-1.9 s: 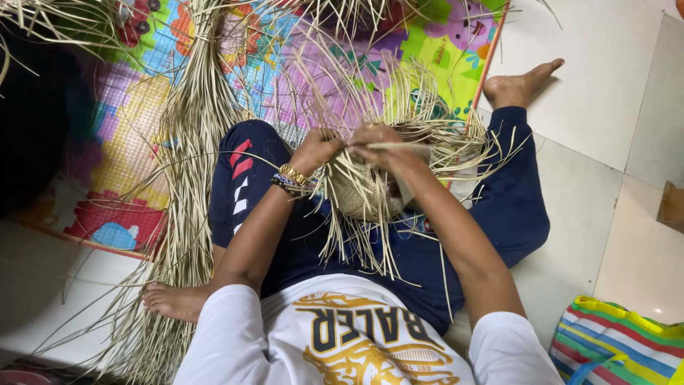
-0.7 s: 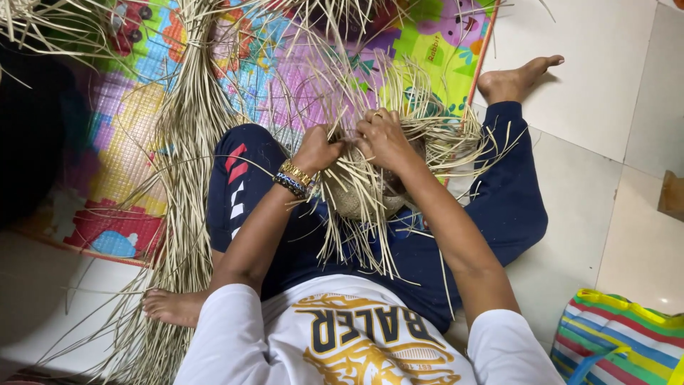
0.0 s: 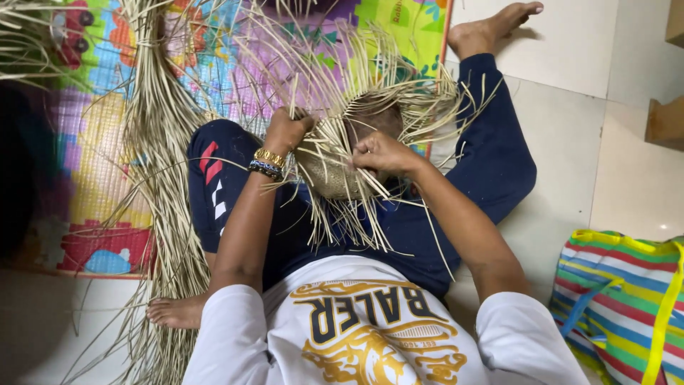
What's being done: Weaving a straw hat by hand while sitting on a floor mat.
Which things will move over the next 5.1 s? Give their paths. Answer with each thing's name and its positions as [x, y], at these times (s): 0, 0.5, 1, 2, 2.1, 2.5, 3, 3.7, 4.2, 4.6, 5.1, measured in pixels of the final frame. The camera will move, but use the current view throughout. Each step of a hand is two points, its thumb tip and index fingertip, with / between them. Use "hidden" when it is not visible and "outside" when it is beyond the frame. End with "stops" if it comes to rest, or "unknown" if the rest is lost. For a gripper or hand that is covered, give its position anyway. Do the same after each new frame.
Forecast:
partly woven straw hat on a wooden form: [355, 144] [358, 153] [368, 134] [370, 131] [373, 131] [374, 130] [374, 132] [375, 130] [371, 131] [362, 136] [361, 125]
left hand: [314, 124]/[312, 127] [321, 128]/[308, 126] [317, 121]/[306, 120] [314, 125]/[307, 133] [315, 124]/[308, 132] [317, 126]/[310, 131] [316, 126]/[310, 129] [316, 122]/[312, 126] [315, 123]/[312, 129] [327, 113]/[317, 114] [310, 99]/[302, 106]
right hand: [350, 160]/[359, 170] [350, 81]/[359, 67] [308, 174]/[349, 111] [311, 170]/[348, 111] [312, 169]/[348, 111] [314, 169]/[350, 112] [316, 169]/[352, 112] [317, 168]/[352, 111] [317, 167]/[354, 111] [363, 109]/[366, 94] [288, 166]/[316, 98]

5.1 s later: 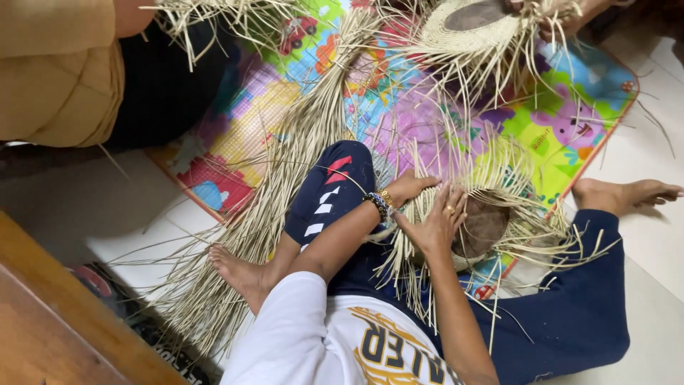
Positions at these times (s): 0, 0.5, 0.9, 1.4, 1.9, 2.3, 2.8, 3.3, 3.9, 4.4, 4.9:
single thin straw strand: hidden hidden hidden hidden hidden hidden [399, 212] [364, 206] [365, 208] [410, 199] [431, 211]
left hand: [435, 177]/[420, 178] [440, 179]/[428, 175] [542, 311]/[582, 274] [429, 350]/[450, 349] [441, 332]/[440, 348] [428, 174]/[446, 157] [385, 217]/[382, 217] [359, 208]/[357, 212] [357, 213]/[354, 222] [393, 206]/[415, 169] [392, 206]/[398, 203]
right hand: [393, 216]/[449, 181] [401, 217]/[454, 186] [402, 217]/[451, 186] [408, 218]/[457, 188] [407, 221]/[458, 190] [453, 202]/[491, 179] [473, 173]/[463, 171] [364, 209]/[362, 205] [360, 217]/[363, 214] [405, 201]/[408, 210] [428, 222]/[440, 203]

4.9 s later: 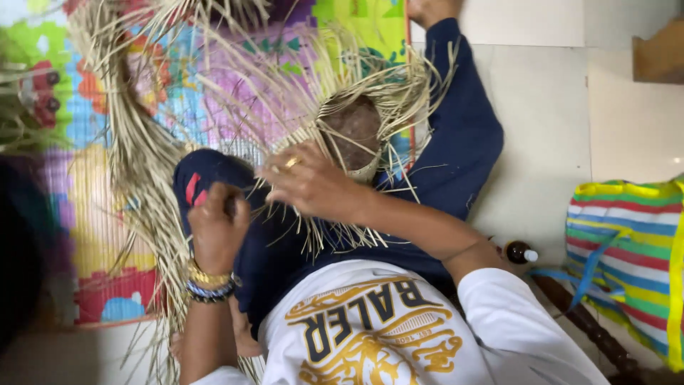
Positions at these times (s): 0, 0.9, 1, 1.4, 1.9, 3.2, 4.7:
single thin straw strand: [254, 188] [265, 206] [279, 202] [403, 143] [517, 111] [529, 120] [529, 120]
left hand: [238, 199]/[239, 193] [194, 192]/[192, 194] [176, 189]/[176, 190] [90, 148]/[88, 149] [168, 160]/[167, 157] [216, 115]/[215, 113] [204, 161]/[207, 162]
right hand: [265, 196]/[257, 171] [339, 219]/[336, 225] [372, 215]/[385, 221] [499, 147]/[496, 142] [451, 170]/[454, 169] [485, 183]/[478, 177] [453, 177]/[448, 174]

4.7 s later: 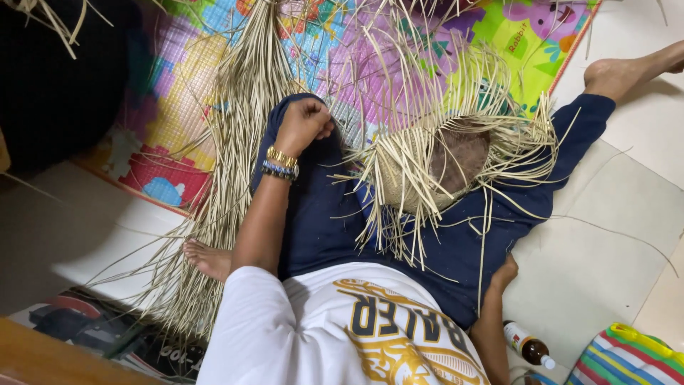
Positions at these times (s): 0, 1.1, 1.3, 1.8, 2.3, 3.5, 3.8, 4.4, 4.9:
partly woven straw hat on a wooden form: [438, 166] [432, 173] [423, 174] [423, 173] [422, 174] [428, 173] [426, 171] stops
left hand: [329, 114]/[330, 116] [383, 152]/[381, 154] [379, 160]/[377, 165] [356, 169]/[356, 170] [345, 158]/[346, 161] [369, 142]/[371, 146] [375, 145]/[376, 153] [374, 145]/[371, 147] [369, 144]/[370, 144]
right hand: [504, 250]/[499, 246] [388, 151]/[390, 147] [402, 146]/[405, 141] [472, 111]/[472, 110] [401, 145]/[396, 131] [387, 147]/[389, 145] [387, 144]/[390, 141] [395, 145]/[404, 124] [384, 160]/[377, 147]

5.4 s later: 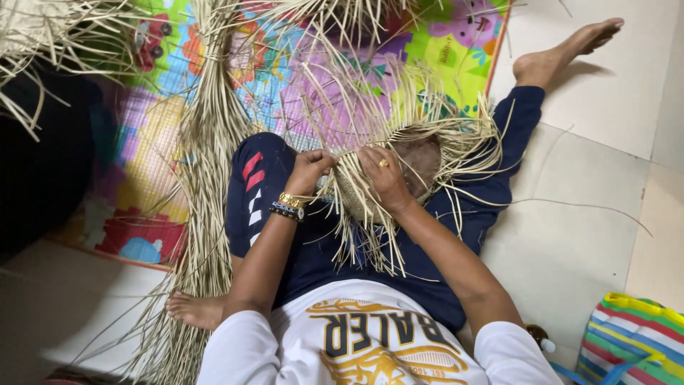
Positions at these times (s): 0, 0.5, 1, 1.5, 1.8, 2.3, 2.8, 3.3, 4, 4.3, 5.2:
left hand: [335, 161]/[336, 160] [336, 161]/[337, 162] [332, 132]/[331, 139] [324, 158]/[325, 161] [333, 166]/[335, 170] [338, 166]/[341, 162] [336, 161]/[342, 164] [340, 161]/[343, 167] [343, 160]/[347, 162] [345, 161]/[346, 160] [350, 155]/[349, 158]
right hand: [364, 162]/[356, 151] [350, 167]/[341, 161] [348, 167]/[345, 160] [349, 166]/[346, 161] [344, 172]/[341, 165] [342, 165]/[339, 162] [349, 165]/[343, 162] [354, 172]/[350, 167] [358, 165]/[352, 161] [350, 152]/[351, 144] [355, 164]/[363, 171]

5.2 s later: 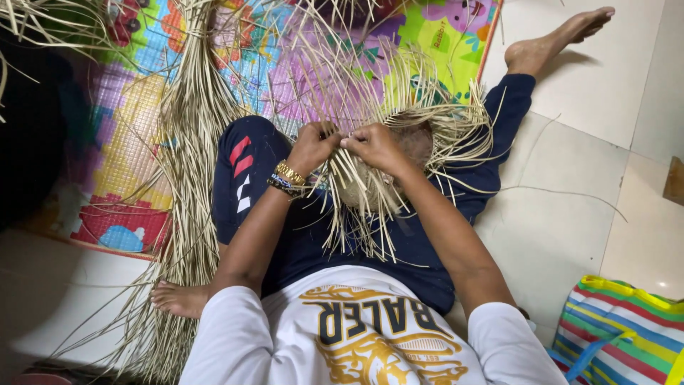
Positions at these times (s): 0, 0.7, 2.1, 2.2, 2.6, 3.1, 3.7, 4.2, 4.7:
left hand: [341, 139]/[341, 142] [341, 136]/[343, 127] [340, 138]/[335, 141] [339, 135]/[336, 137] [337, 136]/[327, 135] [338, 134]/[334, 135] [348, 135]/[337, 135] [334, 126]/[313, 139] [335, 131]/[321, 142]
right hand: [346, 147]/[355, 154] [372, 168]/[370, 171] [394, 119]/[393, 118] [389, 132]/[392, 131] [352, 189]/[353, 191] [357, 193]/[353, 195] [341, 160]/[378, 135] [323, 172]/[371, 136] [318, 178]/[365, 146]

